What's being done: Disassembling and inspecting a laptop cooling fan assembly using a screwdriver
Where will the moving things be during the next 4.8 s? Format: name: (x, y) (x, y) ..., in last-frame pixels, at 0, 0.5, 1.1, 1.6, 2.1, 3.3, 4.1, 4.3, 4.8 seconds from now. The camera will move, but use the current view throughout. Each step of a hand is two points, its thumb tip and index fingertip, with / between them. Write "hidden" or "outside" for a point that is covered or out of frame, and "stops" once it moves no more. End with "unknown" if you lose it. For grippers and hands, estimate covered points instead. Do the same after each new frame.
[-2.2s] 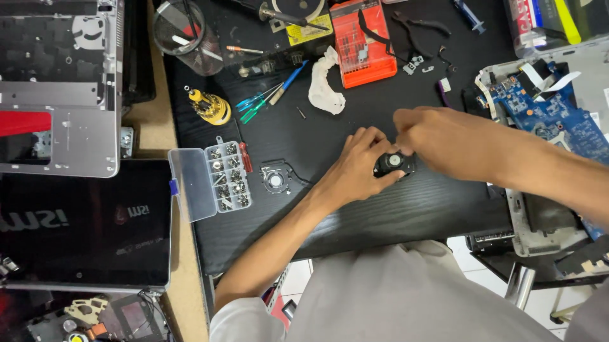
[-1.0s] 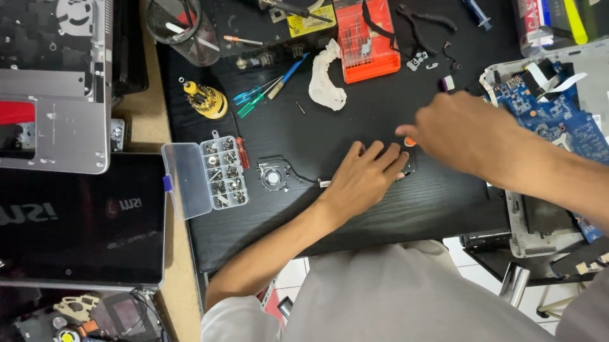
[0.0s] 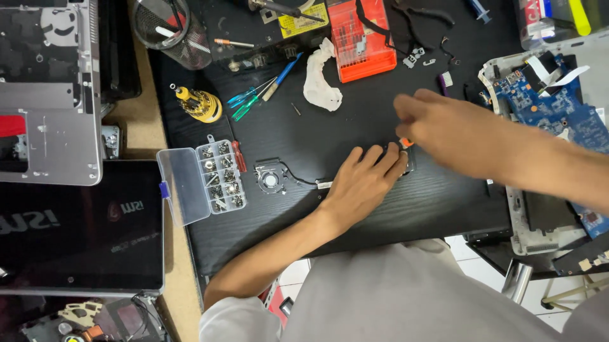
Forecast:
black laptop cooling fan assembly: (407, 164) (407, 166) (408, 167) (409, 166) (409, 168) (399, 160) (396, 156) stops
orange and black screwdriver: (406, 142) hidden hidden (409, 146) hidden (443, 139) stops
left hand: (378, 170)/(402, 153) (376, 170)/(403, 153) (385, 168)/(403, 155) (382, 168)/(403, 156) (397, 170)/(407, 159) (394, 177)/(404, 140) (385, 163)/(394, 143) (382, 160)/(393, 142) (377, 161)/(393, 142)
right hand: (437, 134)/(425, 146) (440, 140)/(411, 157) (410, 148)/(428, 150) (409, 137)/(441, 148) (418, 142)/(427, 151) (418, 153)/(420, 135) (422, 151)/(417, 137) (419, 153)/(412, 138) (419, 156)/(408, 142)

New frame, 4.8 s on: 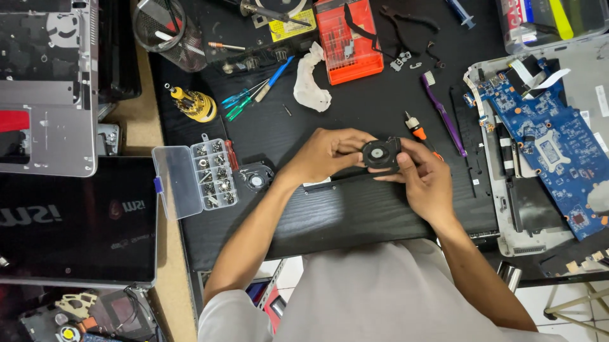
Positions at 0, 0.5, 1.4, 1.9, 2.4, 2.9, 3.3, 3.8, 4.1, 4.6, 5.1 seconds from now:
left hand: (363, 160)/(378, 141) (362, 160)/(381, 139) (368, 165)/(387, 147) (394, 140)/(405, 136) (397, 136)/(399, 132) (369, 158)/(383, 140) (365, 171)/(381, 142) (367, 174)/(388, 142) (371, 173)/(384, 148) (376, 168)/(395, 130) (378, 168)/(390, 127)

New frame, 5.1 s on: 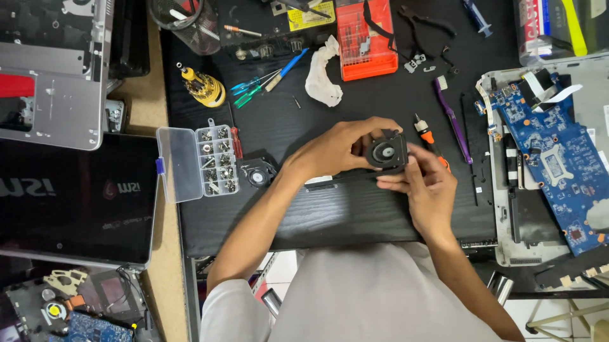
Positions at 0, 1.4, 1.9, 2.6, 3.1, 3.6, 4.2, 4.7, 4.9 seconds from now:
black laptop cooling fan assembly: (387, 152) (404, 158) (407, 164) (405, 168) (403, 167) (404, 175) (403, 176) (403, 180) (403, 181)
left hand: (382, 168)/(398, 127) (386, 181)/(392, 140) (389, 187)/(395, 147) (385, 189)/(391, 153) (385, 179)/(391, 149) (382, 187)/(389, 156) (382, 188)/(388, 158) stops
right hand: (413, 159)/(406, 146) (440, 163)/(401, 136) (446, 170)/(406, 142) (436, 152)/(401, 165) (434, 161)/(388, 153) (435, 162)/(396, 158) (437, 164)/(402, 155) (427, 161)/(398, 171) (432, 167)/(407, 179)

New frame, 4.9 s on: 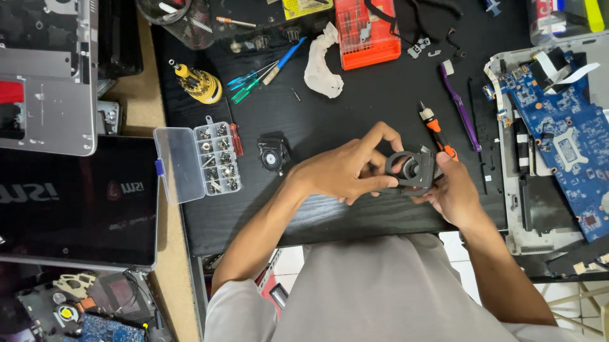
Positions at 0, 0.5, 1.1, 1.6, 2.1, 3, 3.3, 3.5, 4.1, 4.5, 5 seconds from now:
black laptop cooling fan assembly: (412, 172) (412, 170) (417, 176) (422, 179) (417, 181) (396, 144) (399, 143) (398, 147) (399, 144) (398, 146) (404, 145)
left hand: (391, 184)/(397, 153) (394, 185)/(400, 152) (397, 209)/(400, 171) (402, 210)/(408, 164) (399, 209)/(403, 172) (392, 170)/(393, 126) (396, 169)/(397, 124) (397, 171)/(398, 128) (402, 171)/(399, 126) (402, 171)/(401, 124) (406, 172)/(406, 127)
right hand: (441, 156)/(415, 168) (440, 165)/(401, 151) (468, 152)/(400, 165) (462, 154)/(409, 162) (436, 154)/(403, 173) (400, 160)/(418, 119) (403, 158)/(423, 124) (397, 164)/(417, 122) (409, 157)/(422, 116) (434, 144)/(414, 138) (423, 148)/(412, 154)

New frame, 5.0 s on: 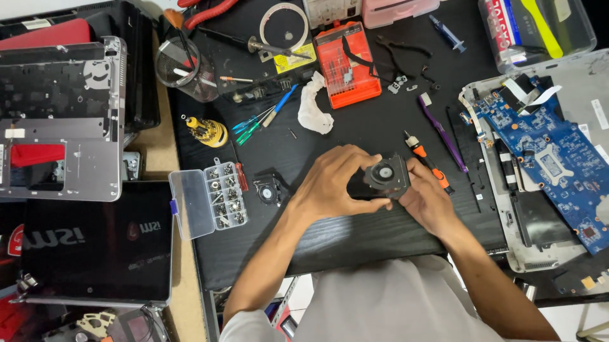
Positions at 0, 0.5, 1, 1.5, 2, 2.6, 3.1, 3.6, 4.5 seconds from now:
black laptop cooling fan assembly: (386, 175) (388, 172) (395, 169) (398, 173) (401, 179) (405, 178) (404, 183) (403, 186) (403, 188)
left hand: (389, 199)/(383, 159) (388, 197)/(384, 153) (385, 201)/(380, 154) (382, 204)/(381, 157) (382, 204)/(384, 162) (391, 206)/(388, 157) (389, 210)/(389, 164) (387, 216)/(387, 167) (384, 217)/(385, 166)
right hand: (406, 176)/(397, 182) (407, 181)/(412, 178) (422, 167)/(403, 159) (435, 163)/(403, 154) (439, 159)/(395, 169) (442, 169)/(402, 185) (438, 174)/(394, 170) (424, 179)/(392, 161) (415, 210)/(412, 161)

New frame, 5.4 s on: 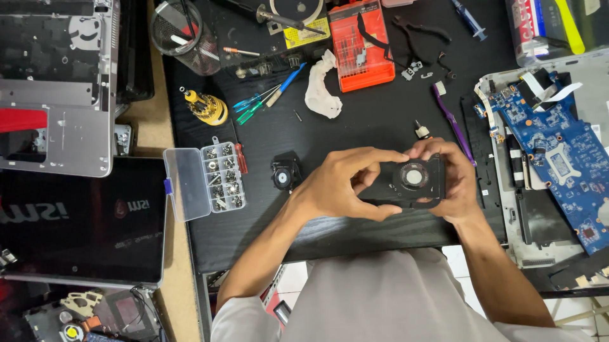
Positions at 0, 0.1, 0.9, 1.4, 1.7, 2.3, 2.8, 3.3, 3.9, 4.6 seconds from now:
black laptop cooling fan assembly: (415, 179) (416, 179) (415, 179) (410, 158) (415, 169) (419, 184) (420, 182) (421, 178) (421, 180) (414, 175)
left hand: (398, 209)/(404, 156) (399, 209)/(405, 157) (398, 209)/(403, 157) (392, 196)/(383, 175) (397, 202)/(387, 180) (396, 213)/(385, 189) (396, 210)/(404, 168) (400, 207)/(412, 168) (407, 202)/(412, 161) (402, 194)/(409, 154)
right hand: (416, 204)/(425, 160) (419, 205)/(423, 160) (410, 204)/(425, 160) (416, 184)/(433, 167) (405, 191)/(425, 138) (441, 215)/(419, 165) (460, 185)/(420, 157) (474, 161)/(422, 145) (458, 163)/(416, 152) (449, 155)/(416, 144)

